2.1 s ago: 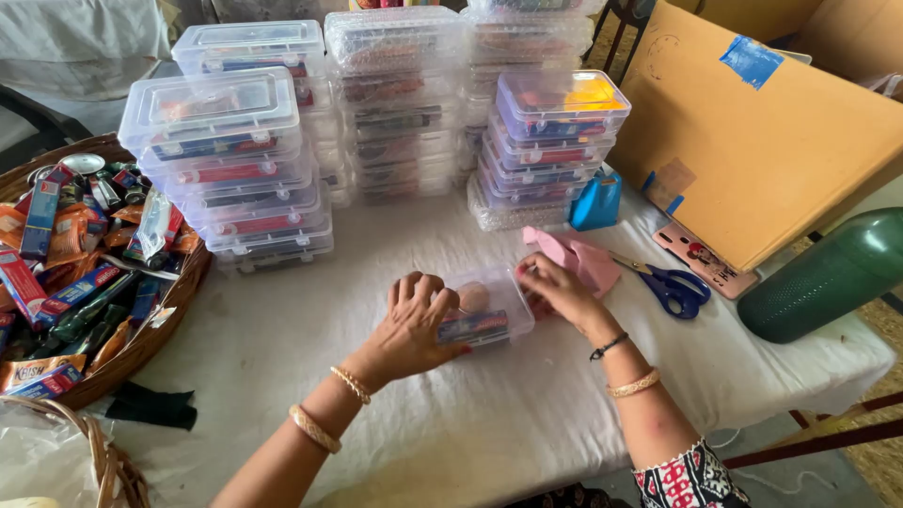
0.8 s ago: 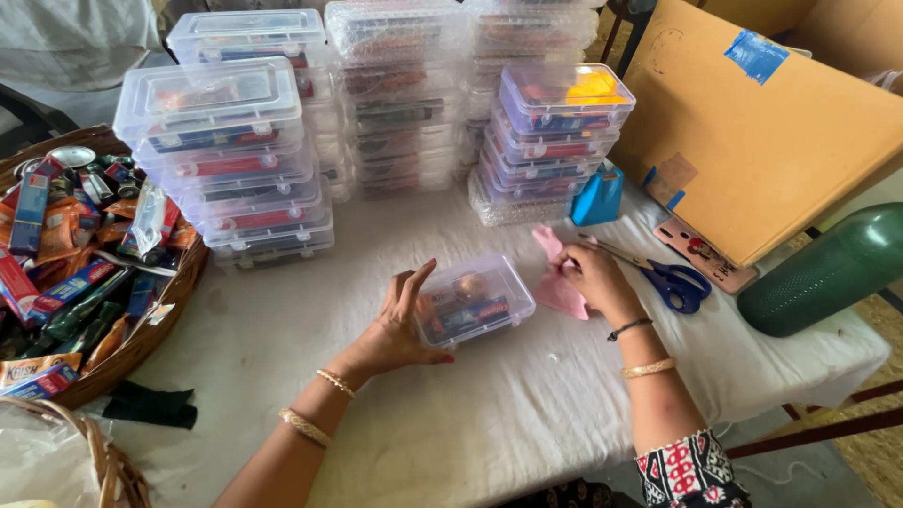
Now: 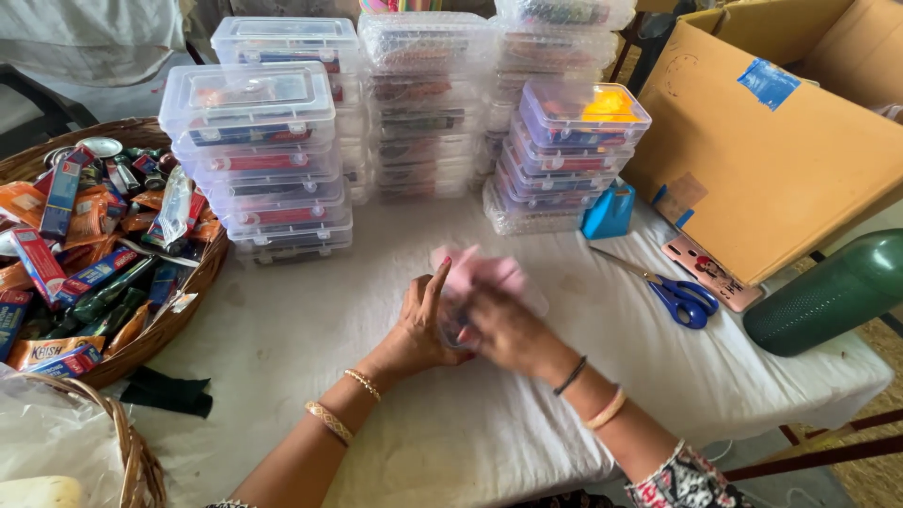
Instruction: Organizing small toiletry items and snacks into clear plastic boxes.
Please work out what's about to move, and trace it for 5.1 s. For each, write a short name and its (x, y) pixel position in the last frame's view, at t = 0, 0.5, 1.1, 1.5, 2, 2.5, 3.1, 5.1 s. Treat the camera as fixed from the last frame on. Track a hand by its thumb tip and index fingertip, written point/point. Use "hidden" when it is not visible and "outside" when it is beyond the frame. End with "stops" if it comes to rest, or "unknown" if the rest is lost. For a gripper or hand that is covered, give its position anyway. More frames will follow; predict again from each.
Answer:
filled clear plastic box: (487, 303) (499, 295) (425, 245) (425, 267) (428, 266) (436, 251) (607, 87) (610, 74)
pink cloth: (477, 275) (541, 277) (444, 379) (600, 382) (589, 319) (611, 308) stops
left hand: (470, 359)/(443, 262) (476, 361)/(456, 263) (427, 302)/(384, 234) (421, 317)/(399, 260) (428, 317)/(396, 257) (424, 308)/(396, 247) (578, 143)/(565, 71) (529, 348)/(611, 241)
right hand: (460, 337)/(455, 298) (555, 253)/(514, 258) (470, 377)/(460, 369) (611, 385)/(597, 369) (580, 326)/(582, 294) (498, 290)/(517, 287) stops

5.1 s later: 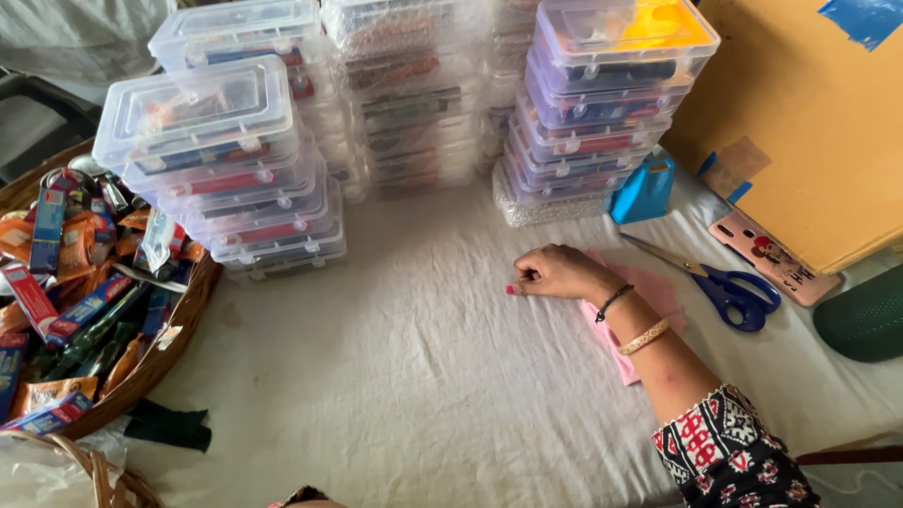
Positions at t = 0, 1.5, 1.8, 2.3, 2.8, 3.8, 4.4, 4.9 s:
large cardboard box with blue tape: (804, 113) (804, 113) (804, 113) outside hidden outside outside outside
left hand: outside/(576, 404) (467, 202)/(472, 188) (488, 221)/(487, 206) (493, 251)/(494, 251) (493, 255)/(495, 252) (499, 255)/(501, 250) (499, 258)/(502, 251) (710, 162)/(707, 158)
right hand: (509, 295)/(536, 282) (865, 83)/outside outside (899, 38)/outside (849, 95)/outside (872, 89)/(884, 65) (837, 108)/(835, 93) (845, 109)/(849, 91)

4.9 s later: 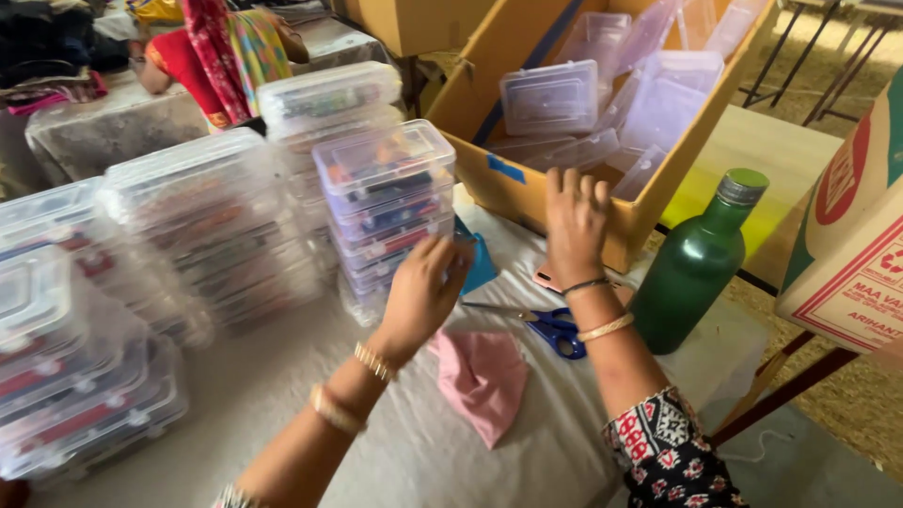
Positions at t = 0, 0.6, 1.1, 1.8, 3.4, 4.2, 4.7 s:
large cardboard box with blue tape: (593, 120) (586, 124) (586, 121) (582, 123) (548, 145) (572, 115) (577, 125)
empty clear hinged box: (550, 99) (547, 83) (547, 92) (557, 99) hidden (511, 322) (506, 326)
empty clear hinged box: hidden hidden hidden hidden hidden (429, 385) (475, 351)
left hand: (464, 262)/(461, 260) (569, 114)/(605, 70) (566, 105)/(595, 80) (595, 182)/(630, 131) unknown
right hand: (560, 192)/(557, 179) (558, 189)/(560, 169) (568, 198)/(568, 179) (558, 199)/(562, 177) (591, 159)/(590, 121) (587, 155)/(586, 108) (585, 212)/(597, 175)

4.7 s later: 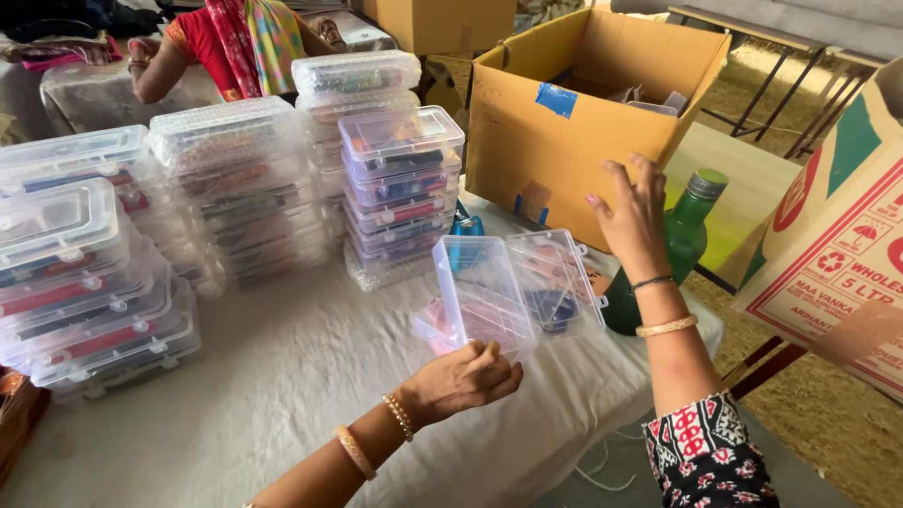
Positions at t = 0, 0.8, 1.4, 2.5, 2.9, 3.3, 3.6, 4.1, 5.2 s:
pink cloth: (459, 319) (459, 319) (459, 319) (443, 346) (240, 358) (293, 408) (242, 306) (293, 323) (368, 294)
empty clear hinged box: (511, 289) (555, 288) (541, 290) (245, 390) (271, 372) (266, 373) (267, 372) (263, 380) (293, 299)
empty clear hinged box: (480, 313) (534, 297) (547, 284) (512, 311) stops
left hand: (483, 374)/(516, 361) (522, 376)/(557, 369) (510, 375)/(543, 366) (230, 398)/(219, 374) (198, 399)/(203, 384) (192, 408)/(202, 383) (195, 403)/(202, 382) (196, 404)/(203, 384) (271, 408)/(257, 364)
right hand: (587, 197)/(600, 165) (635, 266)/(712, 227) (661, 268)/(732, 239) (431, 338)/(424, 331) (234, 412)/(216, 401) (306, 424)/(302, 420) (262, 354)/(252, 336) (295, 355)/(291, 346) (335, 276)/(345, 239)

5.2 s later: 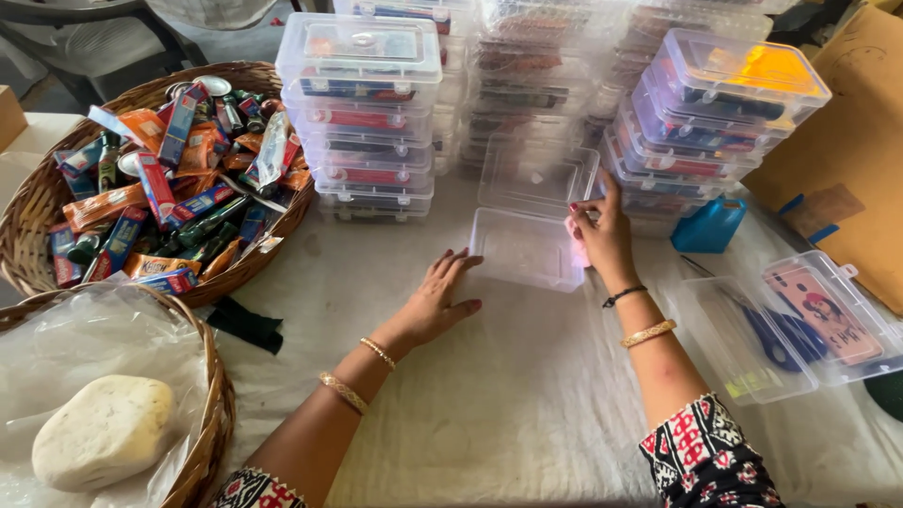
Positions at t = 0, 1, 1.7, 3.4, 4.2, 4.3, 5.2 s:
pink cloth: (578, 237) (680, 378) (469, 261) (453, 249) (465, 271) (469, 276) (506, 262)
empty clear hinged box: (533, 214) (688, 315) (713, 342) stops
orange sachet: (104, 206) (104, 206) (104, 206) (104, 206) (156, 209) (160, 212) (503, 262)
left hand: (480, 306)/(479, 261) (489, 319)/(489, 314) (439, 275)/(448, 265) outside (146, 225)/(138, 203) (157, 226)/(133, 210) (507, 239)/(502, 232)
right hand: (573, 208)/(598, 174) (617, 382)/(622, 368) (478, 270)/(485, 253) (451, 304)/(453, 265) (462, 291)/(463, 266) (462, 290)/(464, 268) (488, 262)/(511, 222)

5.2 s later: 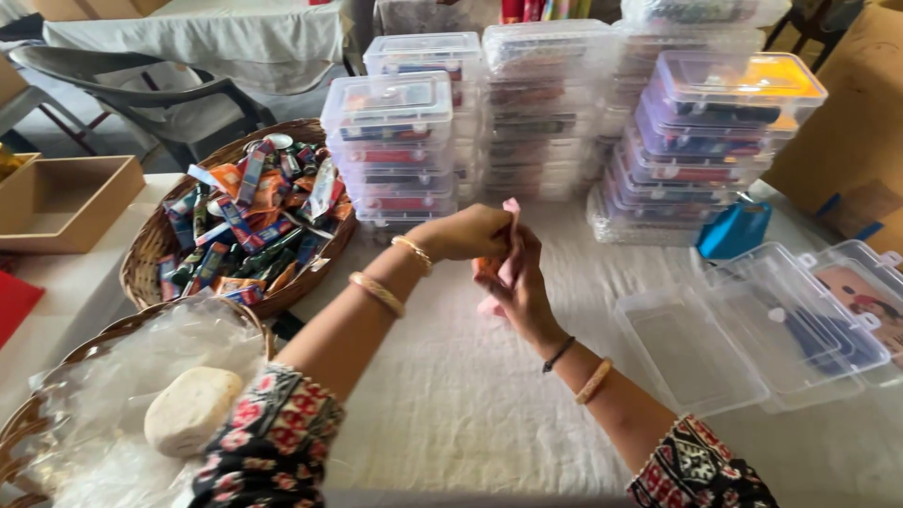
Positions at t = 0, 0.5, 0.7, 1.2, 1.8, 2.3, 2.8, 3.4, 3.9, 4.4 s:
pink cloth: (501, 268) (508, 298) (517, 310) (509, 268) (500, 269) (506, 259) (498, 302) (496, 304) (513, 277) (517, 276)
orange sachet: (484, 264) (487, 273) (473, 260) (458, 287) stops
small dark green bottle: hidden hidden hidden hidden hidden (278, 212) (479, 262) (457, 263) (470, 267) (457, 309)
left hand: (505, 249)/(502, 243) (493, 241)/(487, 239) (472, 230)/(466, 230) (446, 248)/(437, 237) (269, 235)/(267, 231) (313, 193)/(306, 177) (481, 266)/(489, 254) (445, 238)/(449, 233) (442, 246)/(436, 257) (421, 258)/(410, 255)
right hand: (485, 269)/(506, 232) (484, 274)/(485, 268) (496, 274)/(492, 269) (508, 267)/(519, 244) (500, 286)/(494, 270) (519, 252)/(519, 240) (483, 269)/(477, 254) (482, 288)/(477, 298) (497, 270)/(499, 266) (510, 259)/(518, 255)

